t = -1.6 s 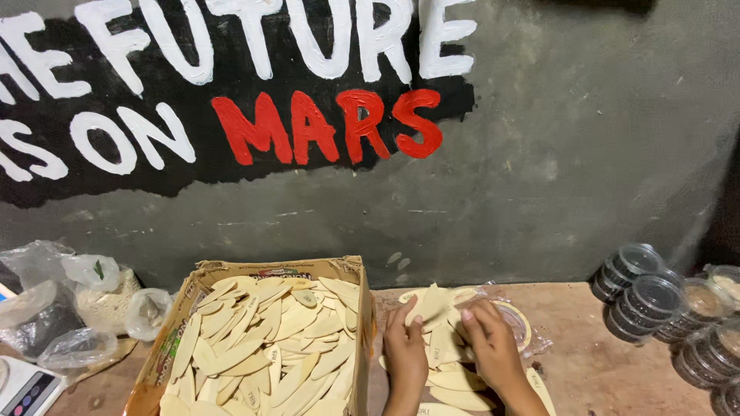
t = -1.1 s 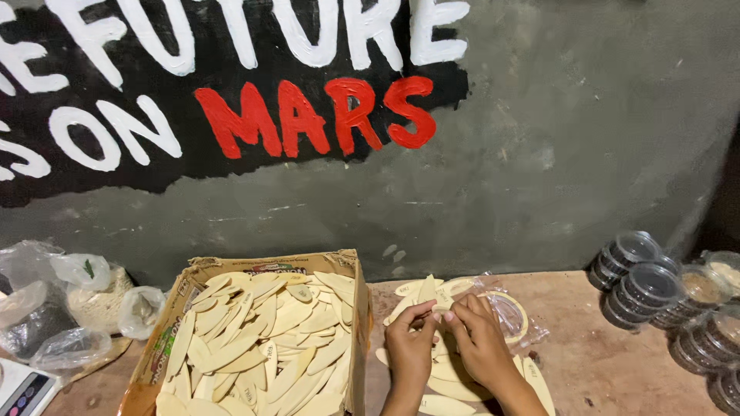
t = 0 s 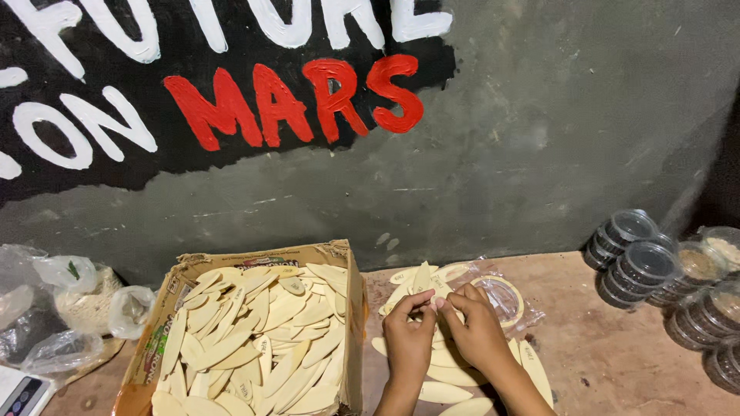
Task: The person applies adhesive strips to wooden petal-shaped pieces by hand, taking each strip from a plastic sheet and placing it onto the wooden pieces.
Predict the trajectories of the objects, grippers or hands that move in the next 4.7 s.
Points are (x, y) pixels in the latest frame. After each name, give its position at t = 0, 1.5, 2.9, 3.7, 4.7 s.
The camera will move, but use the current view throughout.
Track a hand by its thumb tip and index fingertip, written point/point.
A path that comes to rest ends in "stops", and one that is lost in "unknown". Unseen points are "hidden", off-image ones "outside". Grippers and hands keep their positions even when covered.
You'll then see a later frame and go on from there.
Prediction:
roll of adhesive tape: hidden (453, 327) (456, 335) (469, 331) hidden
left hand: (429, 306)/(434, 291) (416, 295)/(422, 297) (442, 303)/(430, 302) (424, 302)/(413, 312) (428, 303)/(412, 315)
right hand: (440, 302)/(448, 319) (441, 330)/(442, 308) (443, 302)/(448, 311) (449, 306)/(454, 319) (445, 299)/(451, 307)

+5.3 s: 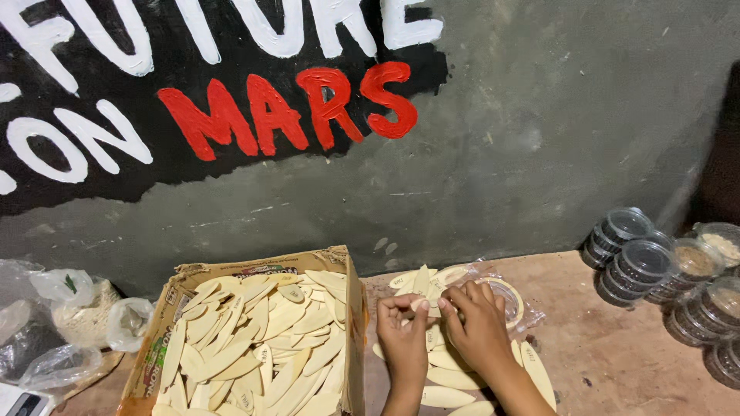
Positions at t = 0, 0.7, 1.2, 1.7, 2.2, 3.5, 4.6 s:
roll of adhesive tape: hidden (461, 321) (469, 342) (469, 346) (468, 345) (459, 340) (458, 328)
left hand: (424, 303)/(410, 304) (407, 297)/(412, 299) (409, 298)/(414, 300) (412, 299)/(415, 297) (415, 301)/(419, 300) (434, 305)/(425, 304) (412, 300)/(418, 302)
right hand: (442, 302)/(445, 307) (442, 316)/(447, 299) (440, 312)/(433, 322) (439, 315)/(434, 320) (440, 313)/(441, 323) (437, 307)/(440, 310) (433, 324)/(445, 304)

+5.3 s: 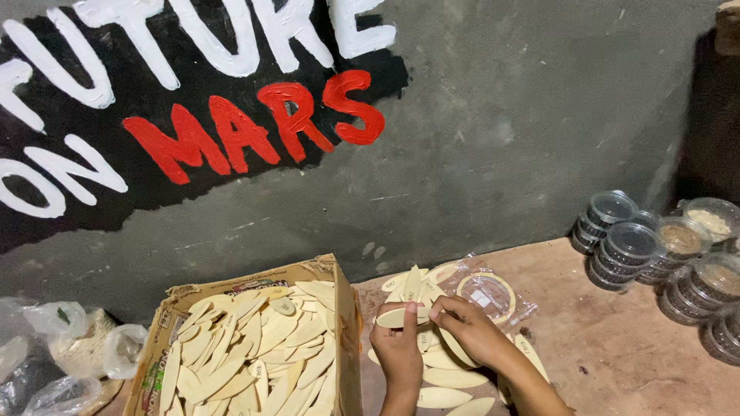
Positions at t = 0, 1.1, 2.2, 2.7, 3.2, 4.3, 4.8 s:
left hand: (411, 304)/(414, 309) (425, 303)/(423, 305) (414, 303)/(413, 300) (414, 307)/(413, 300) (413, 307)/(413, 300) (423, 306)/(418, 302) (430, 315)/(423, 299)

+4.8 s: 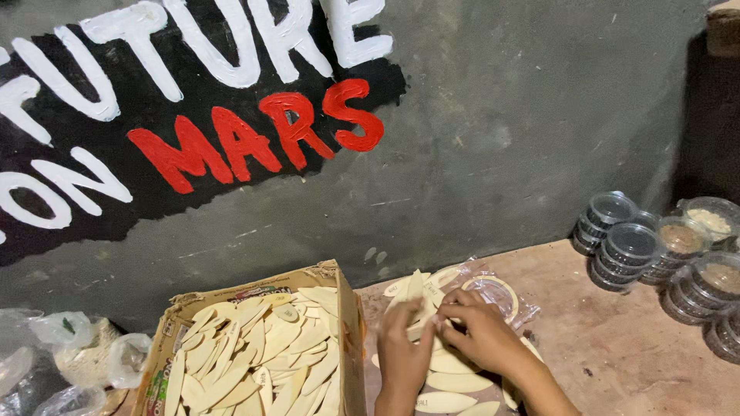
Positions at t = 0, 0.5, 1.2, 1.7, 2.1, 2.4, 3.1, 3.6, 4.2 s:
wooden petal-shaped piece: (421, 325) (426, 333) (419, 330) (421, 341) (423, 343) (414, 336) (409, 327) (401, 324) (399, 332)
roll of adhesive tape: (461, 334) (462, 326) (455, 320) (451, 319) (450, 319) (449, 320) (449, 330) (448, 332) (456, 338)
left hand: (433, 320)/(426, 304) (438, 324)/(437, 325) (430, 319)/(428, 325) (425, 312)/(421, 325) (423, 318)/(419, 324) (404, 305)/(413, 315) (419, 310)/(419, 312) (411, 314)/(413, 317) (387, 316)/(390, 316)
right hand: (437, 326)/(439, 329) (444, 321)/(445, 324) (434, 318)/(435, 318) (430, 317)/(427, 315) (431, 317)/(428, 315) (433, 315)/(432, 315) (426, 320)/(426, 309) (417, 321)/(420, 310) (435, 303)/(435, 312)

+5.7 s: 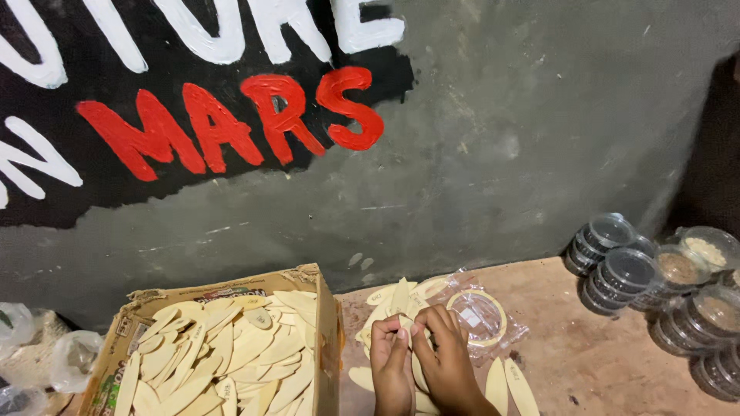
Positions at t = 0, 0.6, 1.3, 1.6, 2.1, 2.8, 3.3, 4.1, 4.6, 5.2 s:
roll of adhesive tape: (429, 365) (429, 364) (430, 368) (429, 365) (429, 366) (431, 372) (440, 367) (441, 366) (440, 366) (442, 375)
right hand: (416, 329)/(416, 338) (415, 329)/(416, 332) (414, 332)/(414, 336) (413, 332)/(414, 338) (412, 332)/(413, 339) (411, 343)/(421, 341) (419, 345)/(418, 346) (420, 332)/(427, 345) stops

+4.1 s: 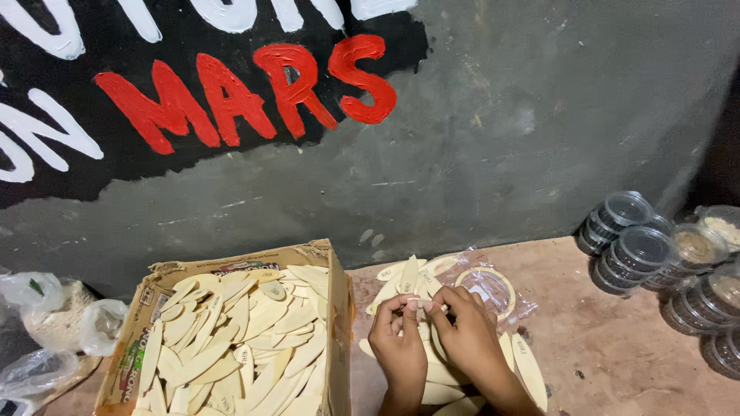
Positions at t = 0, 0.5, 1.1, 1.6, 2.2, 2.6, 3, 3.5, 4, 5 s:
right hand: (429, 304)/(436, 317) (431, 306)/(439, 311) (426, 305)/(422, 305) (426, 306)/(423, 308) (425, 304)/(423, 304) (425, 303)/(423, 304) (421, 313)/(435, 302) (424, 310)/(435, 324) (425, 306)/(435, 323) (423, 305)/(427, 305)

